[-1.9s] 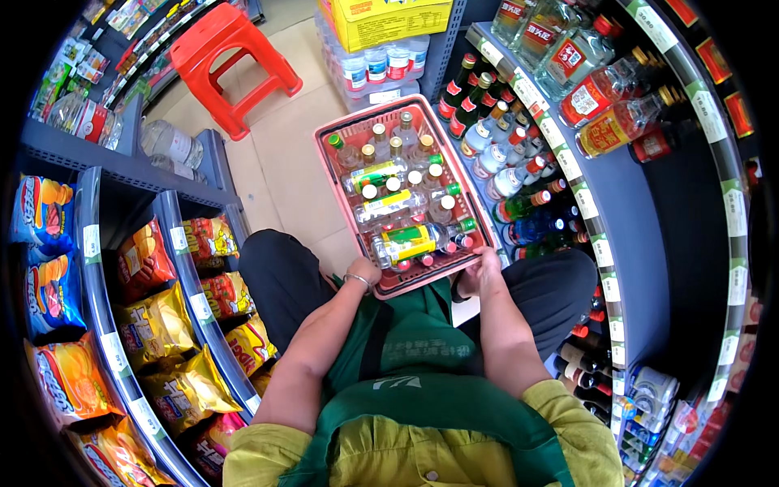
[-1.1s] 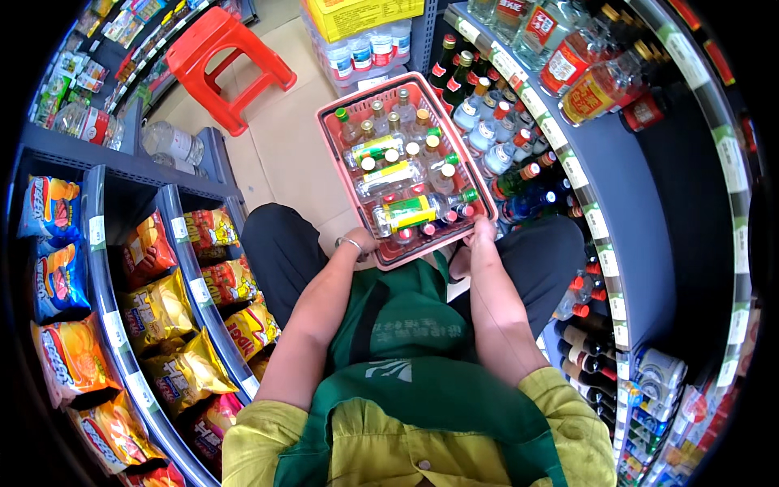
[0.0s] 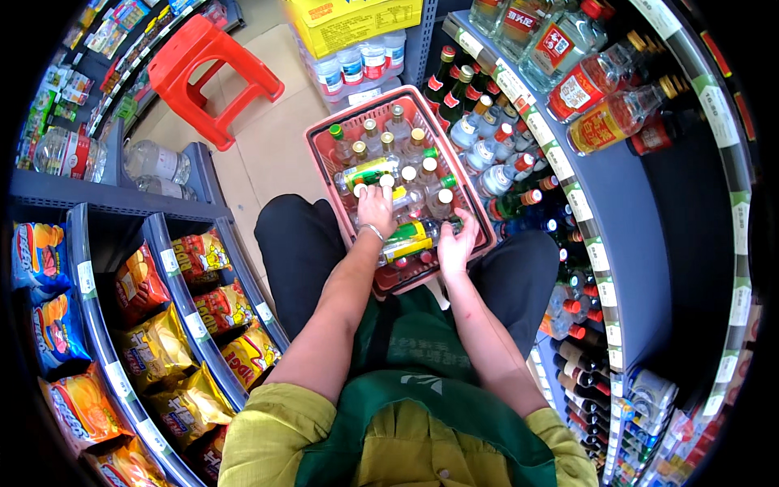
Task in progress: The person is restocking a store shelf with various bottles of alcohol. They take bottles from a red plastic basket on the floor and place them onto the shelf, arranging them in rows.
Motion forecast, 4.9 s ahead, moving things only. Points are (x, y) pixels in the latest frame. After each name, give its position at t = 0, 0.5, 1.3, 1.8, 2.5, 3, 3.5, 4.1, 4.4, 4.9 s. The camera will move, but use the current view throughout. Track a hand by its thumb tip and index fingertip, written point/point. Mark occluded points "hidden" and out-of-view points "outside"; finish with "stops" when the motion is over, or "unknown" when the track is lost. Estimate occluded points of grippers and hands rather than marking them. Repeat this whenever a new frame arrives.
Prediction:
clear bottle with green cap and yellow-green label: (403, 196) (409, 215) (477, 259) (473, 259) (469, 262) (465, 263) (473, 261) (655, 237) (671, 196) (660, 152)
left hand: (391, 218)/(386, 192) (405, 234)/(403, 208) (437, 259)/(467, 283) (438, 250)/(467, 278) (425, 252)/(468, 294) (418, 249)/(468, 291) (431, 254)/(463, 282) (613, 284)/(611, 216) (628, 228)/(629, 171) (615, 221)/(621, 176)
right hand: (447, 224)/(458, 211) (461, 203)/(449, 197) (496, 208)/(478, 205) (497, 202)/(478, 207) (504, 256)/(483, 189) (493, 263)/(479, 196) (513, 226)/(486, 204) (675, 176)/(660, 180) (690, 151)/(681, 148) (673, 118)/(681, 115)

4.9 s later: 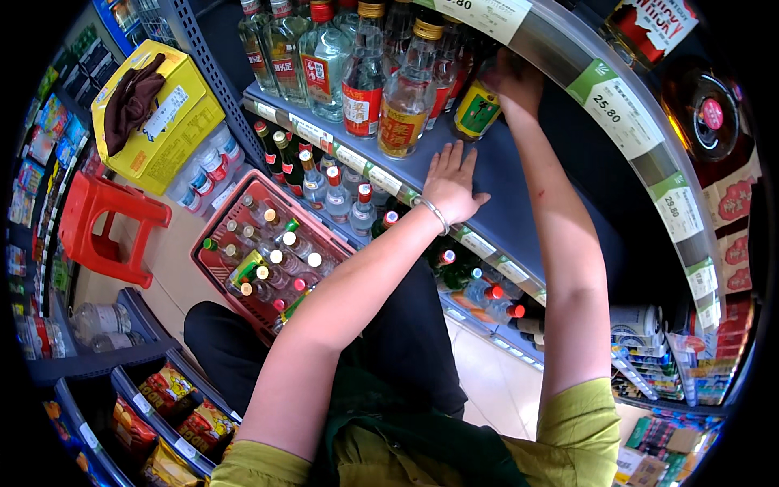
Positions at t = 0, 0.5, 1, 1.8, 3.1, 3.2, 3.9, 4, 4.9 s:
clear bottle with green cap and yellow-green label: hidden hidden hidden (329, 292) (288, 322) (289, 322) (314, 310) (314, 310) (386, 269)
left hand: (484, 195)/(470, 147) (488, 172)/(468, 131) (474, 183)/(467, 149) (323, 321)/(306, 290) (305, 341)/(297, 305) (303, 338)/(299, 304) (300, 313)/(322, 302) (303, 314)/(323, 303) (375, 325)/(368, 287)
right hand: (496, 50)/(507, 41) (495, 47)/(510, 39) (505, 67)/(531, 58) (347, 267)/(348, 267) (298, 273)/(270, 275) (290, 278)/(269, 273) (304, 261)/(298, 264) (300, 265)/(296, 267) (417, 206)/(406, 211)

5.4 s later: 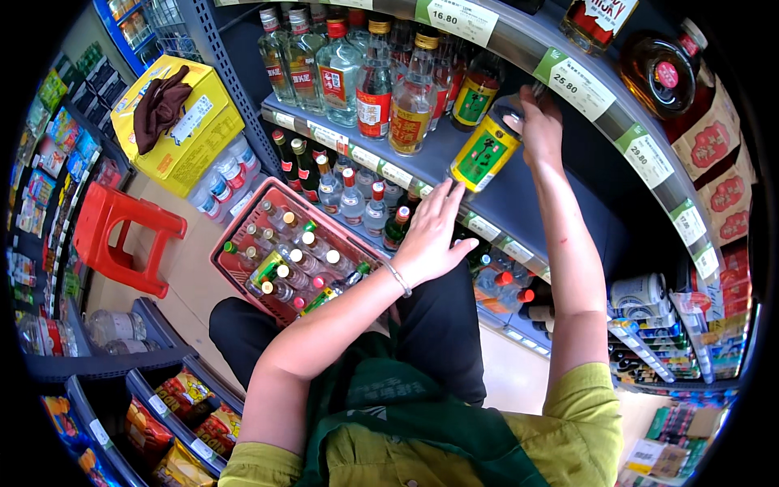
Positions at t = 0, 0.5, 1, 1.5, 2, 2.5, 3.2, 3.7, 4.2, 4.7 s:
clear bottle with green cap and yellow-green label: (493, 142) (470, 113) (466, 108) stops
pale yellow bottle with green cap and green label: (270, 265) (270, 265) (270, 265) (270, 265) (270, 265) (277, 261) (279, 260) (267, 261) (358, 318) (375, 315)
left hand: (472, 240)/(457, 182) (479, 191)/(462, 157) (478, 176)/(455, 148) (474, 179)/(455, 151) (303, 245)/(296, 236) (268, 256)/(257, 247) (279, 273)/(264, 270) (261, 279)/(255, 279) (351, 326)/(373, 320) (360, 316)/(395, 318)
right hand: (523, 87)/(522, 84) (481, 75)/(492, 68) (478, 68)/(485, 60) (477, 68)/(485, 54) (386, 192)/(389, 171) (296, 269)/(294, 261) (295, 266)/(291, 261) (302, 234)/(305, 237) (347, 247)/(351, 256) (377, 226)/(373, 251)

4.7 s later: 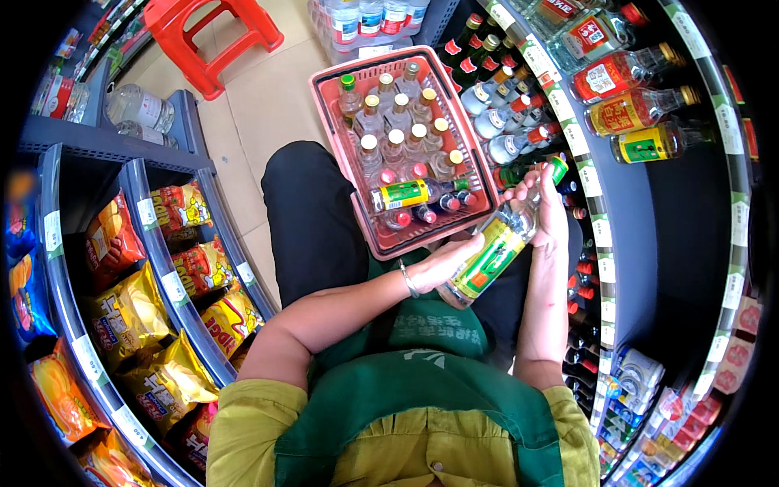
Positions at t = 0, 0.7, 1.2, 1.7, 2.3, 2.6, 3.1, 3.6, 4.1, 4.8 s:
pale yellow bottle with green cap and green label: (500, 241) (497, 241) (488, 235) (533, 229) (655, 185) (656, 161) (644, 144) stops
left hand: (479, 232)/(494, 253) (466, 224)/(481, 234) (459, 216)/(484, 246) (504, 232)/(509, 224) (598, 218)/(614, 170) (588, 219)/(604, 178) (593, 211)/(600, 170) (592, 204)/(601, 172) (422, 211)/(418, 188) (411, 199)/(407, 183)
right hand: (552, 166)/(530, 183) (551, 167)/(528, 186) (539, 168)/(523, 176) (612, 188)/(589, 184) (711, 203)/(704, 195) (702, 155)/(695, 150) (689, 122)/(679, 122) (687, 124)/(681, 124) (533, 158)/(543, 151) (426, 185)/(425, 181)

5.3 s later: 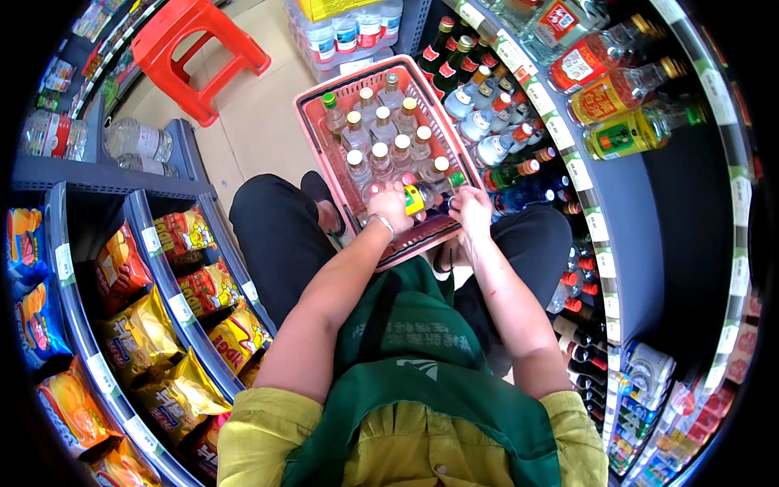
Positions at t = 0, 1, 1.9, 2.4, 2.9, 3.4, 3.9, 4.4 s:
clear bottle with green cap and yellow-green label: (417, 197) (459, 220) (462, 221) (530, 235) (649, 193) (646, 171) stops
left hand: (409, 221)/(396, 191) (441, 254)/(445, 229) (428, 211)/(448, 224) (497, 215)/(510, 226) (577, 263)/(605, 215) (587, 240)/(600, 200) (588, 239)/(602, 203) (494, 154)/(496, 135)
right hand: (461, 186)/(458, 187) (485, 161)/(474, 165) (502, 159)/(483, 170) (588, 184)/(576, 183) (699, 180)/(696, 176) (681, 147)/(678, 148) (677, 145)/(678, 147) (587, 158)/(609, 151)

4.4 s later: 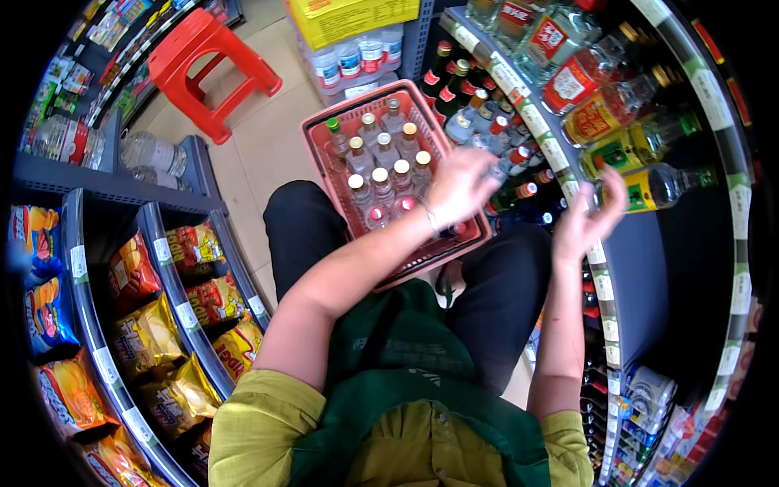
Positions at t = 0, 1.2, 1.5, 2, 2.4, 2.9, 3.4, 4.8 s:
pale yellow bottle with green cap and green label: (340, 144) (335, 128) (334, 101) (477, 192) (485, 210) (480, 217) stops
left hand: (487, 178)/(488, 159) (334, 110)/(327, 102) (361, 58)/(344, 46) (469, 218)/(452, 149) (467, 244)/(470, 239) (443, 220)/(470, 248) (475, 283)/(467, 241) (449, 241)/(462, 246)
right hand: (577, 178)/(600, 170) (396, 143)/(399, 140) (392, 125)/(411, 87) (477, 194)/(493, 143) (509, 167)/(488, 151) (502, 165)/(481, 162) (493, 173)/(481, 162) (496, 176)/(482, 164)

